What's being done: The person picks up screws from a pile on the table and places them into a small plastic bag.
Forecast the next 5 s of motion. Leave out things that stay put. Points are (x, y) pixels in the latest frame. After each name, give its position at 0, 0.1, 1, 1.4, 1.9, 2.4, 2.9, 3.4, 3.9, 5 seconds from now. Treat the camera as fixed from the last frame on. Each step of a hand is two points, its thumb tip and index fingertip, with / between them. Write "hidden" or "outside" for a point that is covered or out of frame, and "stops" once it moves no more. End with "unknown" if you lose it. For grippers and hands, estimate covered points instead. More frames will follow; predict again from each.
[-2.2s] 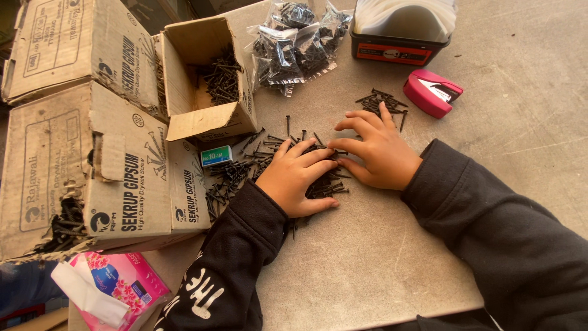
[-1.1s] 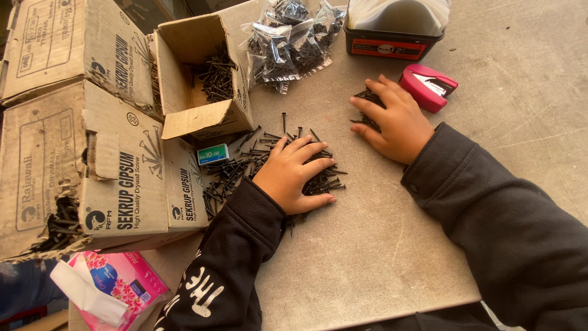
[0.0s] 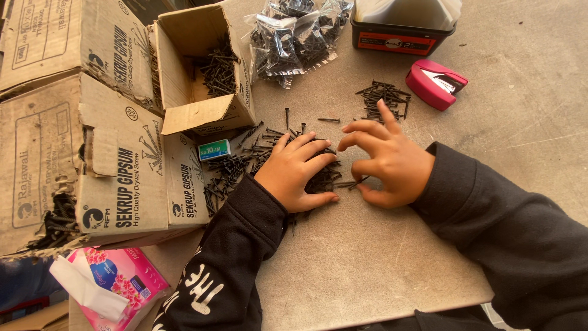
right hand: (356, 187)/(362, 179) (367, 176)/(373, 169) (366, 123)/(358, 107) (336, 122)/(342, 116) (351, 170)/(360, 162) (341, 171)/(352, 161) (344, 173)/(353, 171) (347, 185)/(362, 168) (344, 180)/(356, 172) (359, 169)/(366, 164)

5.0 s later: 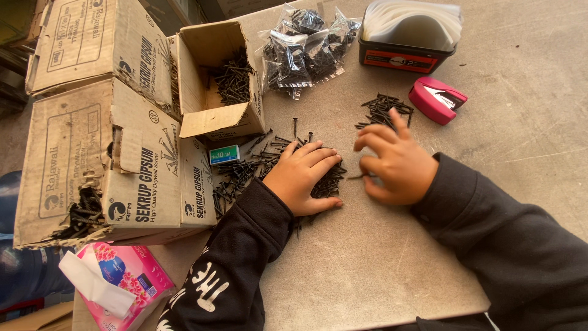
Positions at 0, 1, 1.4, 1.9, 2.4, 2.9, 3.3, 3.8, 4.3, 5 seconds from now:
left hand: (339, 204)/(338, 158) (340, 203)/(339, 146) (341, 203)/(338, 161) (341, 203)/(337, 162) (343, 205)/(339, 163) (340, 206)/(338, 167) stops
right hand: (364, 177)/(371, 173) (346, 165)/(347, 159) (359, 163)/(363, 161) (355, 159)/(364, 156) (359, 137)/(362, 128) (350, 164)/(357, 164) (347, 161)/(351, 159) (359, 159)/(364, 156) (357, 137)/(345, 121) (361, 137)/(359, 127)

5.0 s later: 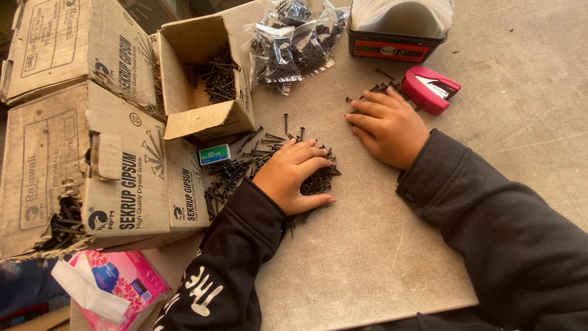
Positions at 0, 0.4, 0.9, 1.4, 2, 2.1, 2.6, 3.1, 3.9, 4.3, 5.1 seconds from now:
right hand: (352, 129)/(350, 118) (342, 160)/(340, 152) (351, 145)/(355, 138) (354, 125)/(348, 120) (329, 157)/(331, 147) (327, 156)/(322, 143) (331, 154)/(334, 149) (347, 141)/(337, 115) (337, 161)/(344, 157) (342, 161)/(349, 155) (341, 142)/(349, 138)

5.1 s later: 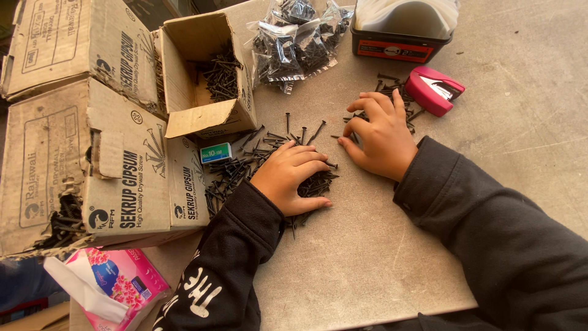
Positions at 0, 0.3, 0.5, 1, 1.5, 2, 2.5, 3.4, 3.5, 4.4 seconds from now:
small bunch of black screws: (391, 101) (382, 106) (393, 102) (393, 102) (393, 102) (393, 102) (393, 102) (388, 103) (385, 107) (379, 105)
large pile of black screws: (266, 170) (266, 170) (266, 170) (266, 170) (266, 170) (266, 170) (266, 170) (266, 170) (269, 176) (252, 169)
pink stapler: (434, 90) (434, 90) (434, 90) (434, 90) (434, 90) (434, 90) (434, 90) (438, 91) (439, 92) (451, 79)
left hand: (333, 204)/(328, 169) (332, 204)/(328, 169) (332, 203)/(327, 169) (333, 203)/(326, 169) (332, 203)/(328, 170) (331, 203)/(328, 170) (331, 203)/(326, 170) (338, 206)/(328, 169) (344, 219)/(346, 163) (345, 223)/(336, 172)
right hand: (344, 140)/(352, 136) (360, 124)/(369, 116) (332, 134)/(323, 119) (313, 140)/(311, 136) (335, 135)/(340, 130) (345, 131)/(349, 116) (333, 151)/(329, 146) (372, 145)/(375, 140) (367, 145)/(372, 117) (357, 127)/(350, 102)

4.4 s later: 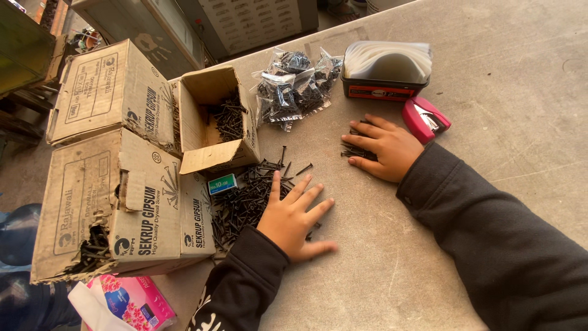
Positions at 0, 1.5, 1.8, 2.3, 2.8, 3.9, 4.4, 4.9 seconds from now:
small bunch of black screws: (365, 143) (367, 167) (368, 181) (361, 183) (361, 189) stops
small clear plastic bag: hidden hidden hidden hidden hidden (386, 79) (356, 168) (345, 166)
left hand: (340, 250)/(331, 203) (380, 196)/(358, 130) (377, 198)/(357, 142) (365, 201)/(353, 154) (379, 105)/(378, 81) (369, 70)/(361, 72) (323, 173)/(317, 167) (334, 181)/(323, 183)
right hand: (350, 161)/(343, 139) (368, 149)/(360, 133) (364, 160)/(354, 144) (361, 192)/(350, 163) (395, 87)/(393, 83) (405, 63)/(401, 52) (386, 150)/(382, 126) (318, 212)/(327, 184)

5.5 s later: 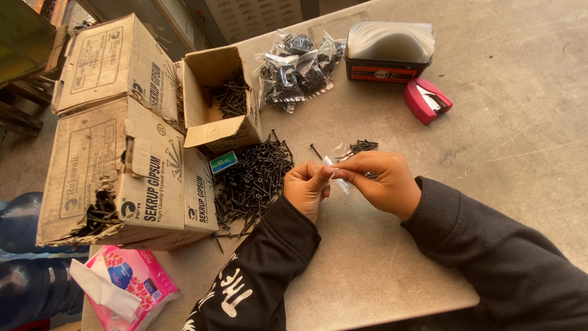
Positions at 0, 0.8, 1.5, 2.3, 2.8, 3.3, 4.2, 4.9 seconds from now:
small clear plastic bag: (341, 165) (351, 154) (345, 163) (343, 160) (346, 163) (341, 168) (354, 194) (356, 191)
left hand: (334, 164)/(322, 181) (336, 171)/(342, 171) (333, 163)/(336, 175) (332, 167)/(339, 154) (309, 156)/(304, 149) (314, 155)/(322, 157) (369, 198)/(356, 154) (365, 196)/(356, 168)
right hand: (335, 171)/(331, 168) (359, 157)/(356, 153) (364, 155)/(367, 147) (354, 170)/(352, 178) (360, 171)/(356, 158) (359, 178)/(365, 165) (355, 194)/(353, 192) (362, 203)/(357, 187)

